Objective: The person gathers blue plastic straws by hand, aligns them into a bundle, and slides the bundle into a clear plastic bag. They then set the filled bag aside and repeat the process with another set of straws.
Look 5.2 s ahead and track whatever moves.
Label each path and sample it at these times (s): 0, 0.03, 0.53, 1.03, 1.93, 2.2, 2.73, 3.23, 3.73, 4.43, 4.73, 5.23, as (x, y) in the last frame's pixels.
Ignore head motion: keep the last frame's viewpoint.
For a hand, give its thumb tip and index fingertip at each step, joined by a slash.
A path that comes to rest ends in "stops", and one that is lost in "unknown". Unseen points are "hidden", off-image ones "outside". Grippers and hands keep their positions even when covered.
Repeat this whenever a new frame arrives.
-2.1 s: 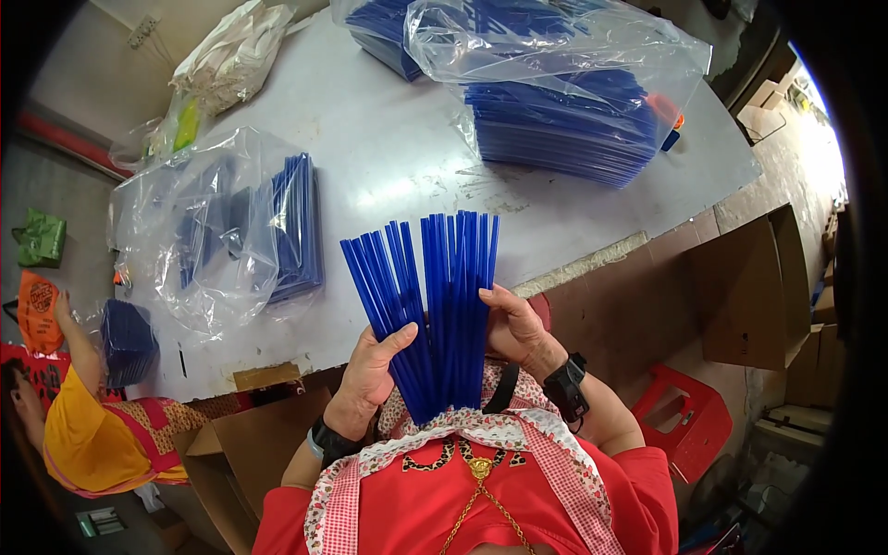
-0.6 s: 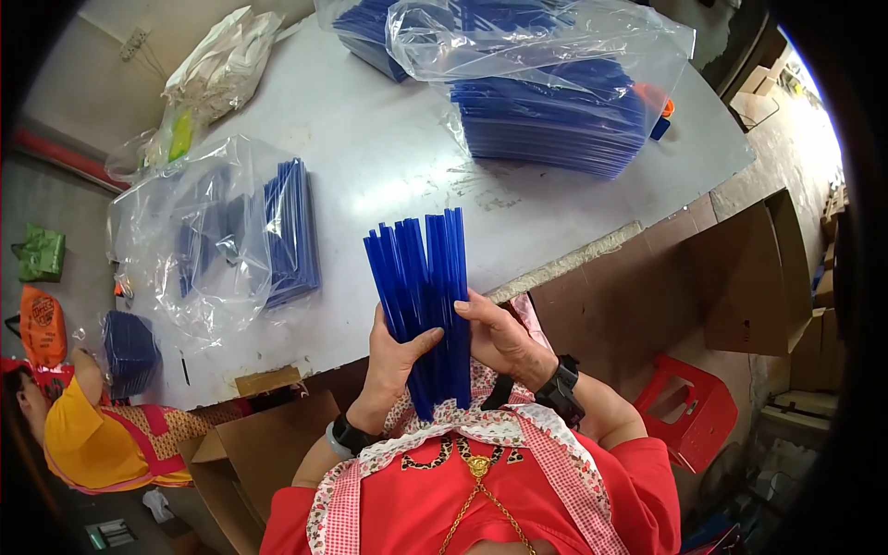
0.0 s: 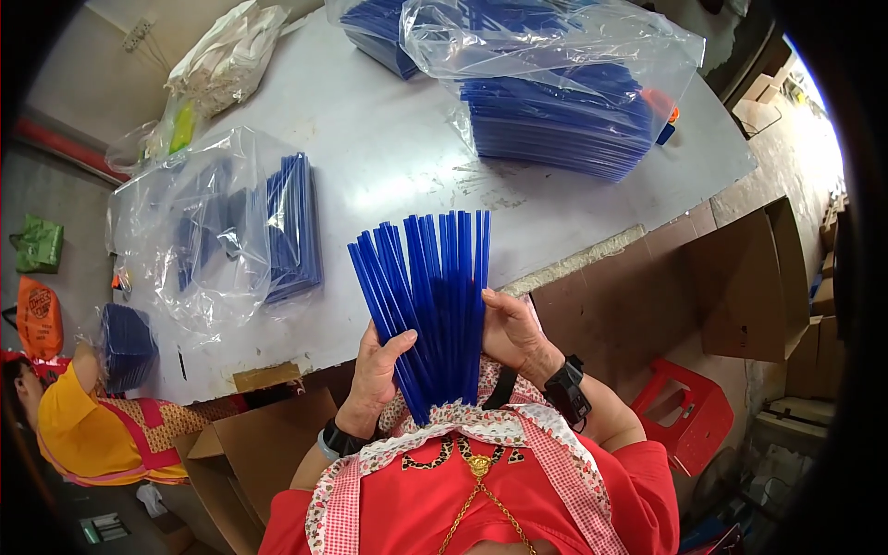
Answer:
bundle of blue straws: (431, 314) (432, 314) (433, 314) (435, 289) (497, 332) (511, 334) (482, 372) (499, 340) (429, 294) (422, 299) stops
left hand: (414, 334)/(407, 305) (413, 335)/(407, 305) (403, 336)/(402, 304) (460, 317)/(436, 269) (485, 384)/(521, 366) (485, 395)/(517, 378) (484, 392)/(504, 375) (446, 349)/(458, 343) (410, 280)/(406, 258) (385, 304)/(382, 273) (393, 303)/(385, 273) (408, 307)/(388, 278)
right hand: (484, 290)/(452, 283) (484, 290)/(453, 283) (490, 289)/(457, 283) (463, 269)/(440, 254) (509, 351)/(516, 293) (494, 387)/(454, 371) (524, 394)/(481, 341) (511, 392)/(502, 337) (447, 323)/(434, 299) stops

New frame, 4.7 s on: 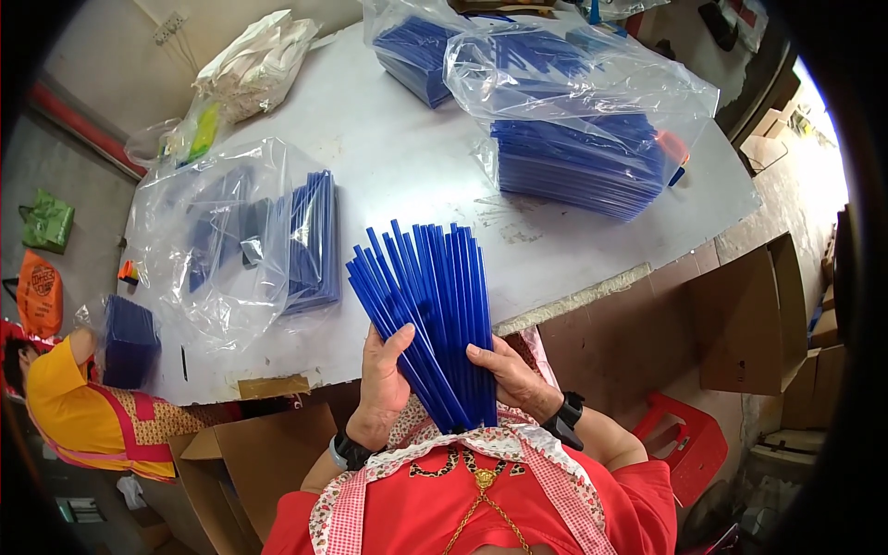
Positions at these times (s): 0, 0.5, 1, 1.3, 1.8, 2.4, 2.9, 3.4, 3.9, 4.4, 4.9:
bundle of blue straws: (440, 325) (440, 328) (439, 328) (439, 328) (438, 325) (430, 334) (433, 333) (393, 205) (472, 1) (565, 105) hidden
large clear plastic bag of blue straws: (581, 132) (581, 132) (581, 132) (581, 132) (581, 132) (581, 132) (581, 132) (581, 132) (581, 132) (581, 132) (584, 108)
left hand: (414, 325)/(405, 296) (426, 330)/(408, 301) (412, 336)/(406, 307) (401, 337)/(396, 302) (393, 342)/(398, 312) (436, 342)/(413, 309) (437, 347)/(421, 317) (483, 260)/(451, 190) (548, 6)/outside (481, 98)/(465, 81) outside
right hand: (464, 348)/(447, 330) (467, 344)/(451, 329) (474, 341)/(454, 330) (477, 340)/(458, 326) (484, 337)/(465, 324) (458, 356)/(446, 329) (449, 371)/(448, 322) (463, 312)/(465, 190) (568, 60)/outside (626, 135)/(598, 85) (696, 61)/(698, 67)

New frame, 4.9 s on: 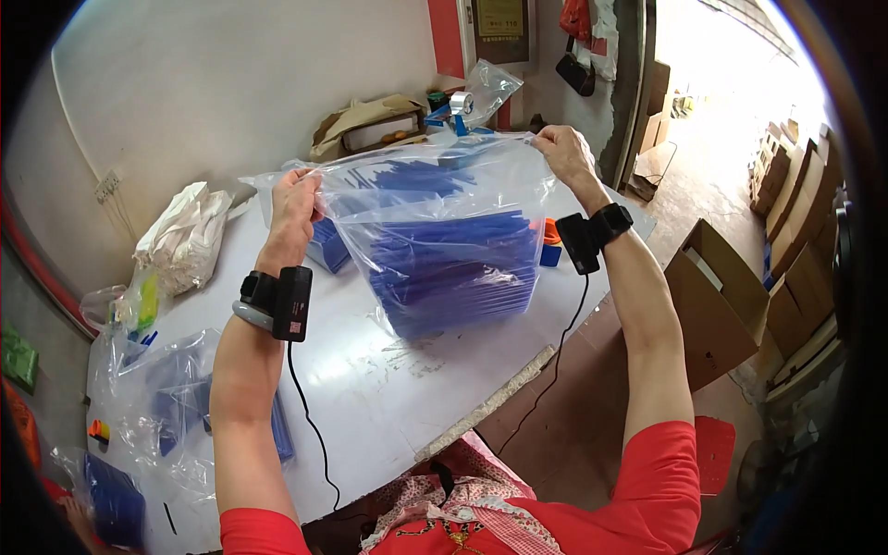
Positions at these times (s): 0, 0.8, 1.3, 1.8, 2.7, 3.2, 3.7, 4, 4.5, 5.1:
bundle of blue straws: hidden hidden (246, 403) (240, 394) (377, 459) (385, 466) stops
left hand: (316, 174)/(315, 173) (185, 315)/(191, 317) (256, 410)/(238, 391) (258, 401)/(223, 383) (402, 476)/(370, 439) (398, 480)/(381, 453) (383, 486)/(366, 459) (379, 490)/(368, 464) (375, 491)/(364, 463) (384, 487)/(365, 460)
right hand: (533, 149)/(539, 151) (600, 172)/(597, 161) (550, 273)/(543, 262) (544, 306)/(535, 296) (402, 449)/(385, 432) (403, 453)/(387, 447) (403, 452)/(383, 447) (400, 459)/(384, 448) (410, 460)/(383, 445) (399, 464)/(379, 450)

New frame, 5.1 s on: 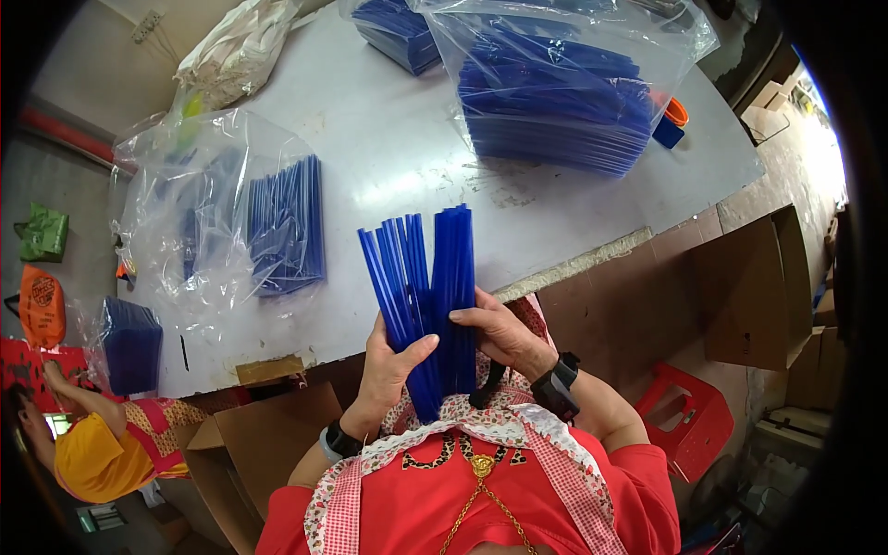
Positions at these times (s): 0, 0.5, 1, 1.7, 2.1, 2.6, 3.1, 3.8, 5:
bundle of blue straws: (430, 311) (427, 309) (426, 309) (427, 311) (424, 310) (415, 302) (419, 303) (415, 306) (432, 281)
left hand: (430, 336)/(414, 296) (422, 325)/(401, 289) (419, 330)/(402, 292) (403, 340)/(395, 295) (390, 345)/(391, 296) (435, 324)/(412, 282) (416, 324)/(405, 286) (401, 340)/(398, 296) (460, 313)/(421, 247)
right hand: (455, 310)/(434, 287) (454, 296)/(439, 287) (457, 294)/(441, 287) (469, 301)/(442, 296) (472, 302)/(442, 296) (428, 301)/(417, 280) (450, 294)/(435, 282) (460, 296)/(438, 280) (433, 295)/(439, 255)

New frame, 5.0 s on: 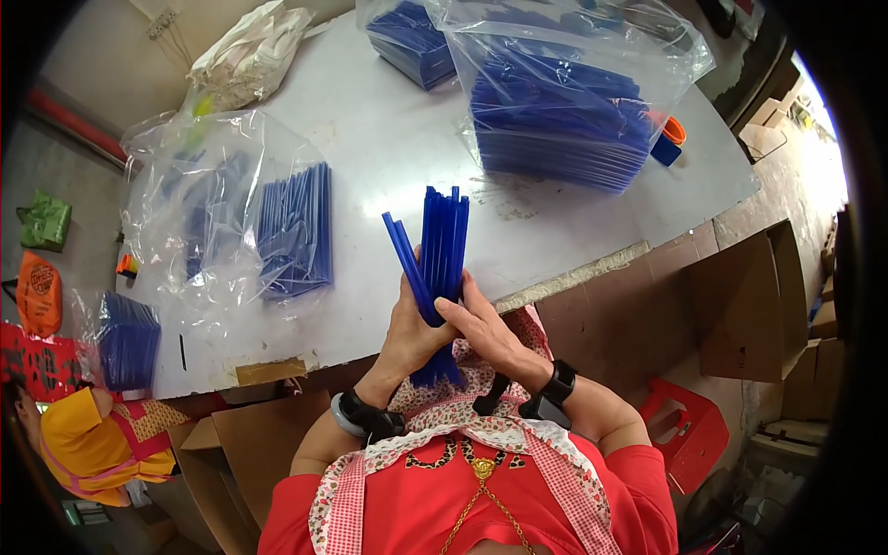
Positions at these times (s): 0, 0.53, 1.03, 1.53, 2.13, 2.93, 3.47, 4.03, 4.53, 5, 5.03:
bundle of blue straws: (437, 286) (444, 311) (421, 316) (420, 288) (427, 290) (460, 366) (487, 337) (435, 293) (439, 295) stops
left hand: (464, 317)/(427, 253) (469, 342)/(458, 291) (429, 334)/(434, 310) (415, 299)/(430, 278) (412, 304)/(429, 281) (466, 348)/(481, 365) (483, 338)/(485, 316) (420, 286)/(421, 261) (401, 308)/(404, 253) (397, 319)/(407, 264) (397, 320)/(408, 264)
right hand: (439, 299)/(444, 262) (438, 295)/(454, 253) (457, 292)/(448, 274) (439, 309)/(438, 263) (408, 326)/(401, 274) (509, 398)/(485, 352) (502, 383)/(491, 349) (450, 326)/(435, 312) (458, 331)/(441, 311) (472, 335)/(454, 311) (472, 335)/(455, 312)

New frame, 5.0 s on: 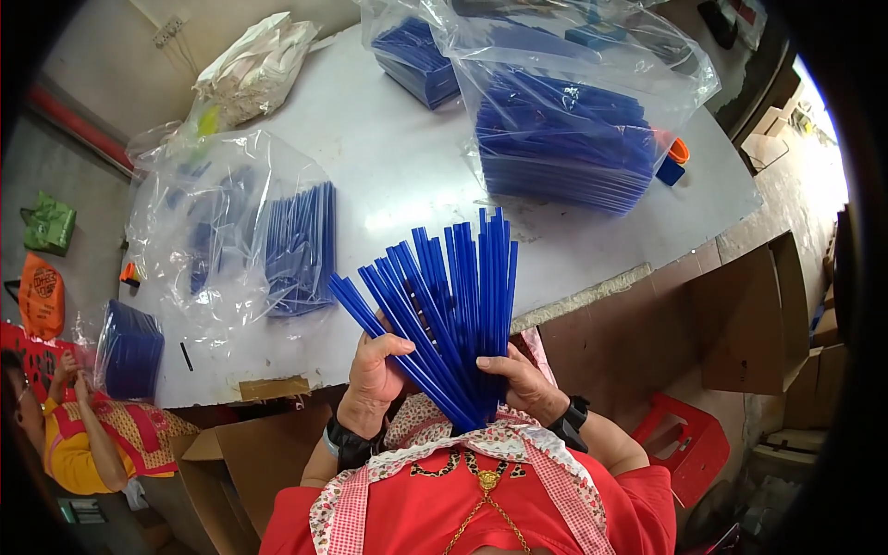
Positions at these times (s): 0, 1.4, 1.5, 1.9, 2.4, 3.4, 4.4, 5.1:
bundle of blue straws: (450, 325) (440, 330) (440, 329) (443, 330) (443, 333) (430, 340) (431, 333) (429, 333)
left hand: (402, 346)/(414, 291) (417, 333)/(417, 298) (416, 333)/(416, 298) (414, 333)/(414, 295) (407, 332)/(414, 297) (420, 325)/(442, 292) (427, 324)/(420, 304) (405, 332)/(412, 302)
right hand: (476, 361)/(459, 336) (467, 358)/(451, 345) (468, 357)/(451, 344) (470, 354)/(453, 342) (470, 344)/(451, 339) (446, 355)/(430, 360) (449, 361)/(436, 335) (451, 364)/(434, 334)

